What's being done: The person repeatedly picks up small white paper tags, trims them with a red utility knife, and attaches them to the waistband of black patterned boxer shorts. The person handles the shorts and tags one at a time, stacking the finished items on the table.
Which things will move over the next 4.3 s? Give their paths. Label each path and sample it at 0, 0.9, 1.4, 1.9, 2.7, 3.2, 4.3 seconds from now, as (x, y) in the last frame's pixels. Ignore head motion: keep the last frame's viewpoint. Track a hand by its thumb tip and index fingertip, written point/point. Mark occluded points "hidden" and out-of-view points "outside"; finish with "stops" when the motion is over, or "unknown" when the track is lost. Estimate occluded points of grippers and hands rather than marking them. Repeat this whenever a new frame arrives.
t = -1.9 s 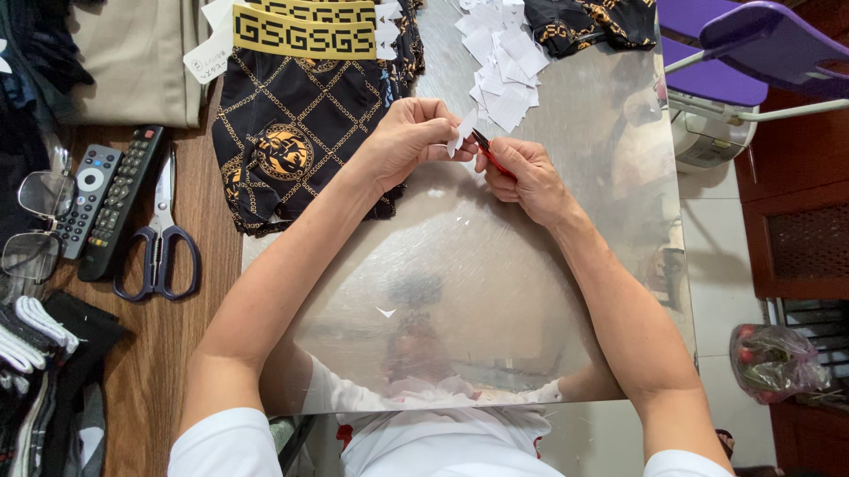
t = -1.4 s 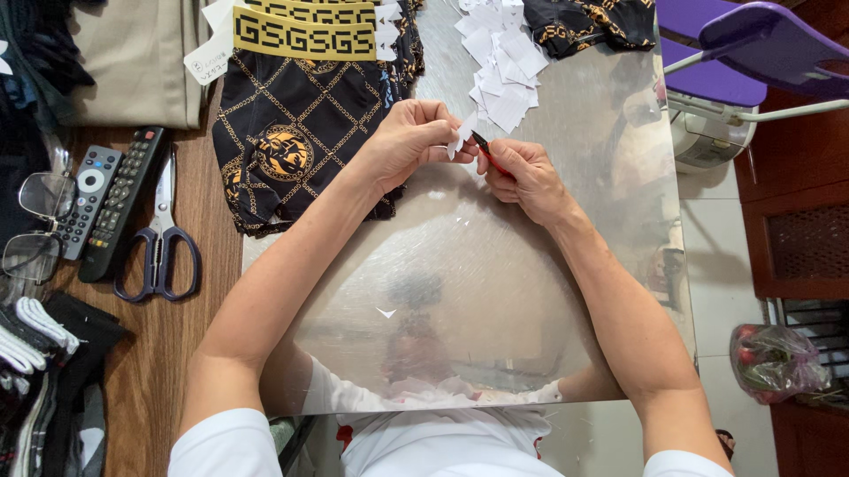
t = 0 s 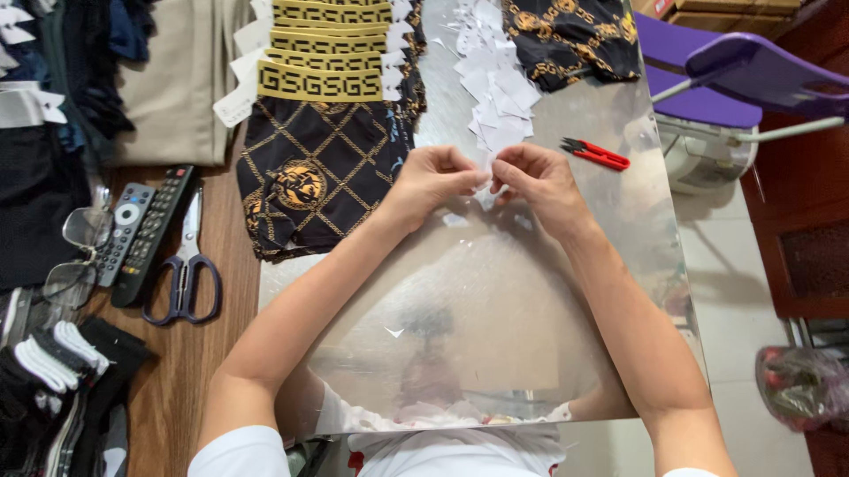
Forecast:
notched white paper tag: (486, 172) (498, 194) (494, 174) (484, 137) (405, 110) (387, 126) (392, 127)
left hand: (480, 175)/(473, 176) (496, 199)/(486, 192) (488, 180)/(480, 173) (412, 116)/(397, 120) (383, 136)/(373, 140) (366, 124)/(363, 130) (379, 142)/(383, 109)
right hand: (498, 166)/(495, 165) (526, 167)/(519, 160) (516, 166)/(512, 174) (498, 129)/(496, 141) (428, 110)/(422, 121) (407, 119)/(410, 129) (401, 100)/(410, 115)

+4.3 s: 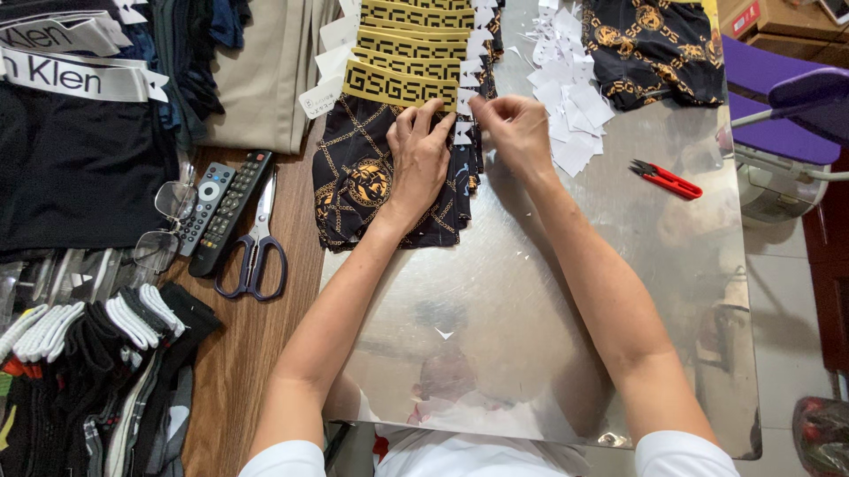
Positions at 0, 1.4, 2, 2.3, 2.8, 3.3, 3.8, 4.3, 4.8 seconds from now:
black boxer shorts with gold SG and medallion print: (653, 48) (669, 34) (744, 47) (739, 179) (591, 333) (591, 348) (653, 453) (494, 341) (487, 328)
left hand: (443, 144)/(452, 113) (521, 221)/(528, 203) (550, 220)/(558, 182) (677, 243)/(671, 136) (530, 276)/(540, 254) (495, 269)/(504, 246) (504, 403)/(524, 369) (456, 240)/(446, 235) (451, 253)/(444, 241)
right hand: (471, 105)/(476, 120) outside outside (706, 189)/(694, 166) (602, 305)/(609, 238) (636, 281)/(648, 267) (716, 405)/(741, 373) (540, 245)/(540, 243) (529, 234)/(531, 233)

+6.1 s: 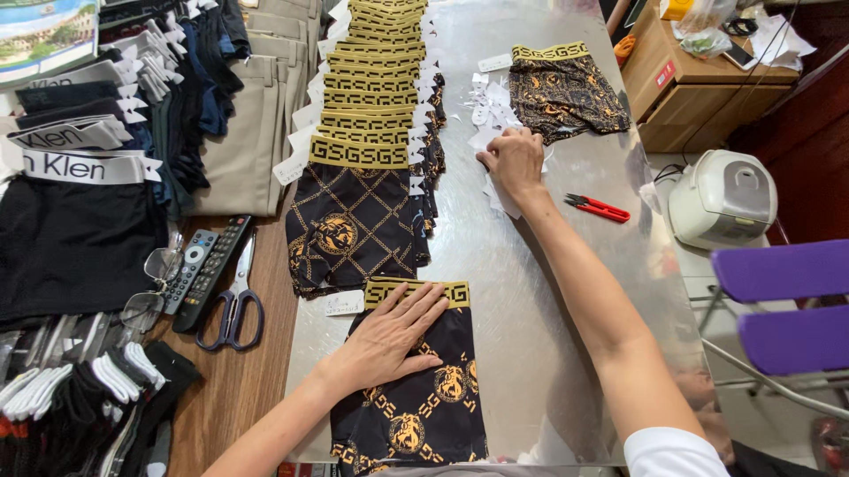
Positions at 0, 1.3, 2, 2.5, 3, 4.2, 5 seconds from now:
folded white paper tag: hidden (492, 244) (489, 256) (490, 251) (493, 251) (485, 264) (488, 259)
left hand: (442, 362)/(443, 296) (481, 235)/(480, 235) (477, 253)/(480, 248) (482, 253)/(485, 249) (482, 253)/(484, 253) (482, 257)/(485, 256) (474, 249)/(478, 247)
right hand: (473, 152)/(484, 149) (500, 236)/(494, 237) (511, 251)/(498, 243) (507, 245)/(502, 236) (507, 247)/(506, 231) (492, 255)/(494, 237) (500, 243)/(498, 240)

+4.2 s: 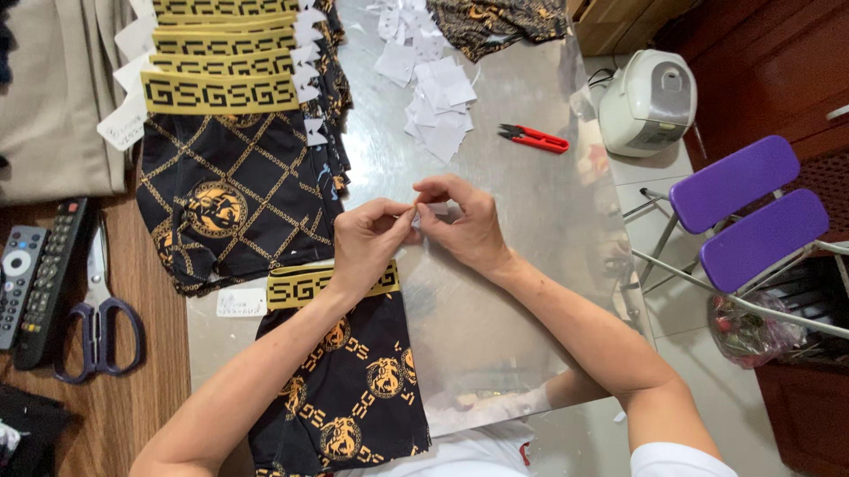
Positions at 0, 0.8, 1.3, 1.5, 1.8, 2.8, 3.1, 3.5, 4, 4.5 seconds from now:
red thread snips: (536, 139) (536, 139) (536, 139) (536, 139) (536, 139) (518, 152) (513, 162) (550, 162) (559, 155) (458, 154)
folded white paper tag: (415, 219) (418, 212) (405, 205) (392, 201) (395, 202) (400, 234) (404, 230) (421, 235) (420, 219) (406, 132)
left hand: (410, 211)/(415, 209) (400, 203)/(404, 199) (394, 200)/(404, 210) (395, 203)/(404, 211) (391, 200)/(405, 209) (393, 237)/(401, 228) (401, 237)/(403, 221) (417, 235)/(422, 229) (415, 215)/(419, 213) (410, 140)/(413, 133)
right hand: (421, 208)/(421, 186) (430, 191)/(427, 188) (407, 231)/(407, 207) (588, 409)/(466, 358) outside (513, 161)/(523, 148) (522, 165)/(527, 152) (537, 161)/(552, 149) (545, 155)/(550, 142) (459, 164)/(440, 161)

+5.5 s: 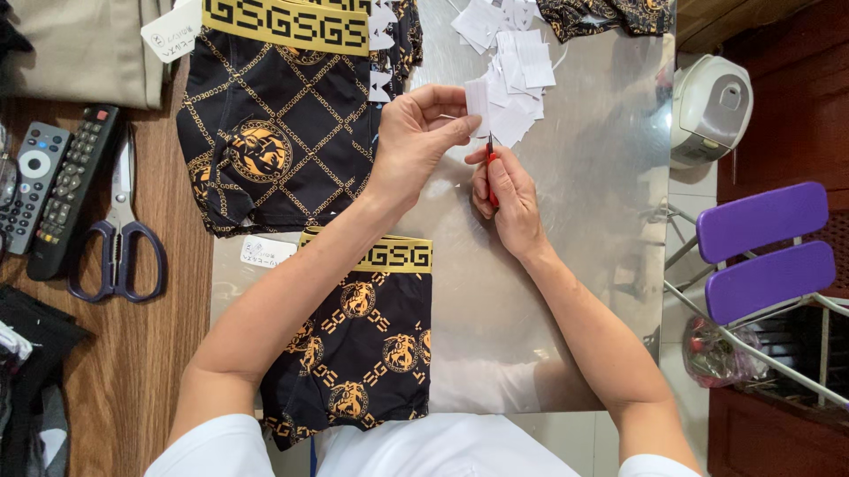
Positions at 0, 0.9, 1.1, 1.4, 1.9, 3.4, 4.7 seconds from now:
red thread snips: (491, 166) (494, 163) (495, 163) (495, 161) (498, 161) (500, 157) (569, 123)
folded white paper tag: (478, 105) (485, 121) (485, 121) (485, 122) (487, 129) (490, 145) (480, 146)
right hand: (497, 161)/(469, 160) (502, 160)/(477, 171) (501, 160)/(477, 171) (501, 160)/(477, 172) (503, 160)/(478, 169) (505, 157)/(480, 168) (560, 129)/(531, 137)

